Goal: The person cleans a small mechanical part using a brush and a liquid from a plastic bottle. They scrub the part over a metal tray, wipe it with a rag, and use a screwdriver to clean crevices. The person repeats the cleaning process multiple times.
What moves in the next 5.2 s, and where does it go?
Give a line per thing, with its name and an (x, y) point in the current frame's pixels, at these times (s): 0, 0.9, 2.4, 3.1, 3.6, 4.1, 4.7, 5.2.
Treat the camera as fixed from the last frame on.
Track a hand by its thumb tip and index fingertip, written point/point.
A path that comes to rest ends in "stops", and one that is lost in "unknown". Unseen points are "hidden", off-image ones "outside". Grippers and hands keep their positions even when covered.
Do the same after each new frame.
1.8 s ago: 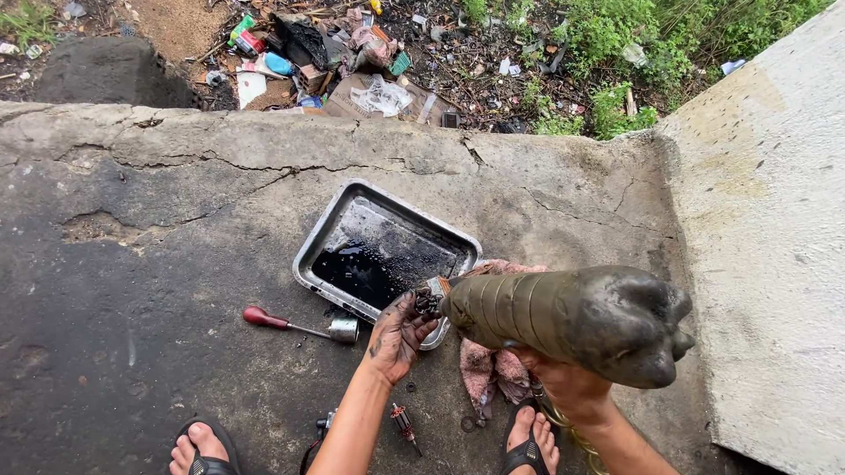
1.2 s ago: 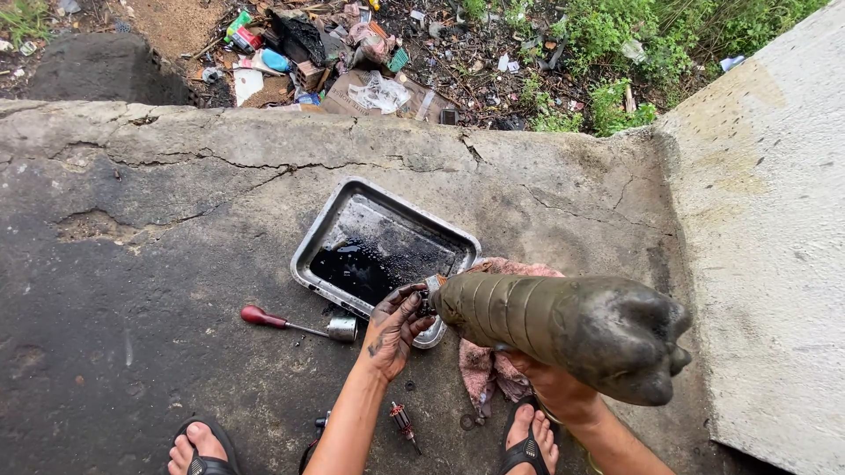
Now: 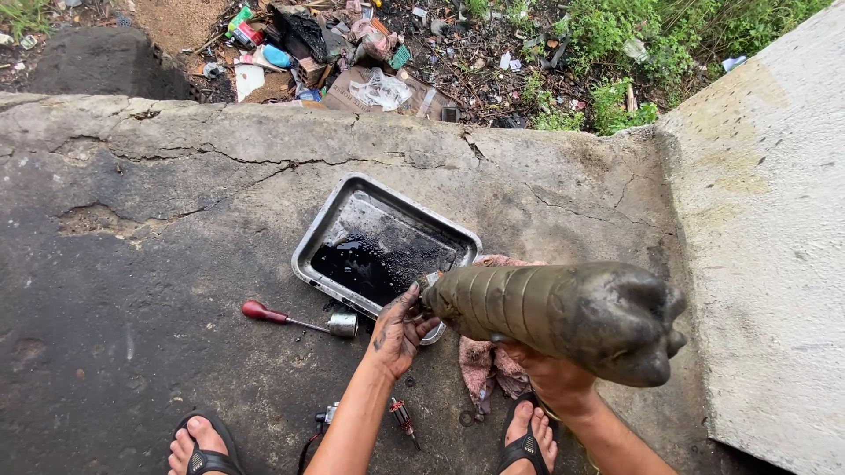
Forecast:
dirty plastic bottle: (560, 314) (558, 307) (561, 276) (381, 459) hidden hidden hidden hidden
small black mechanical part: (420, 307) (424, 307) (423, 297) (395, 283) (405, 281) (388, 282) (393, 277) (421, 277)
red air blow gun with coiled hose: hidden hidden (534, 344) (534, 344) (541, 346) (549, 345) (531, 367) (501, 360)
left hand: (413, 287)/(423, 293) (415, 291)/(428, 293) (419, 304)/(423, 282) (398, 297)/(395, 267) (407, 294)/(409, 263) (406, 293)/(405, 275) (377, 278)/(383, 266) (410, 280)/(414, 263)
right hand: (504, 345)/(513, 314) (495, 341)/(507, 308) (548, 296)/(570, 263) outside/(422, 447) (530, 381)/(547, 374) (532, 391)/(557, 363) (517, 395)/(524, 360) (496, 396)/(501, 350)

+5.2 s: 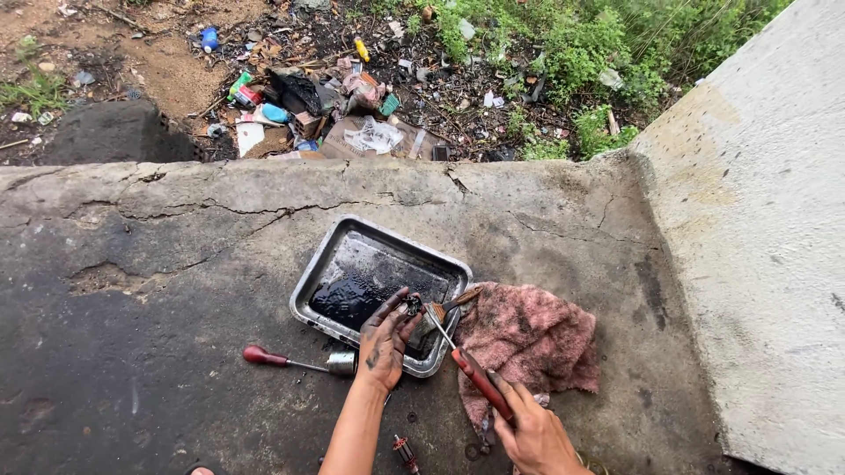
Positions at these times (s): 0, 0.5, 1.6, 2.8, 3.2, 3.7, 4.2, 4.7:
left hand: (401, 308)/(405, 291) (412, 304)/(417, 287) (407, 309)/(417, 291) (411, 306)/(406, 288) (401, 306)/(398, 287) (411, 311)/(402, 287) (387, 295)/(395, 284) (382, 296)/(398, 291)
right hand: (495, 419)/(497, 371) (498, 418)/(502, 370) (497, 426)/(496, 378) (493, 407)/(492, 364) (483, 402)/(485, 356) (485, 409)/(485, 365) (488, 409)/(488, 363) (490, 416)/(490, 373)

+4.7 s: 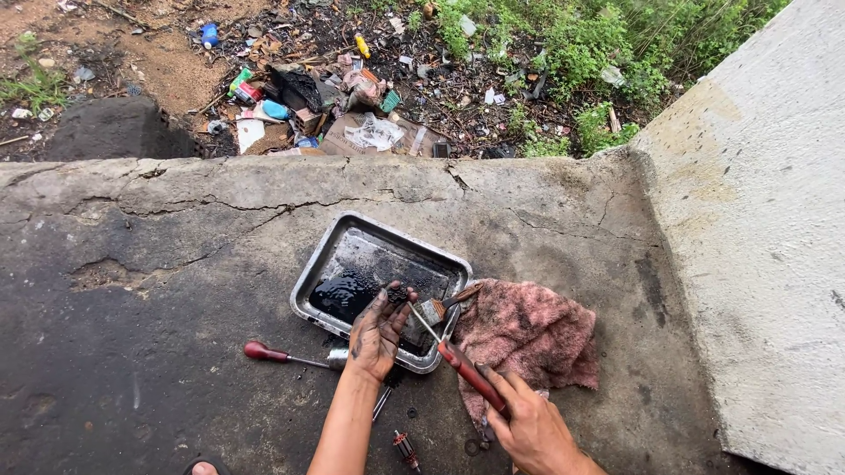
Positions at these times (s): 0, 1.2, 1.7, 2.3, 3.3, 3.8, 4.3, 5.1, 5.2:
small black mechanical part: (397, 296) (399, 297) (399, 296) (401, 298) (401, 326) (411, 323) (422, 321) stops
red air blow gun with coiled hose: (470, 375) (465, 382) (473, 374) (473, 376) (506, 361) (510, 364) (510, 400) stops
left hand: (381, 292)/(397, 286) (382, 296)/(393, 294) (381, 294)/(395, 293) (387, 296)/(398, 286) (401, 314)/(407, 314) (424, 337)/(412, 314) (433, 333)/(424, 305) stops
right hand: (488, 411)/(489, 369) (487, 419)/(484, 370) (489, 411)/(488, 362) (488, 410)/(486, 364) (514, 394)/(517, 359) (516, 394)/(519, 366) (534, 437)/(530, 393) stops

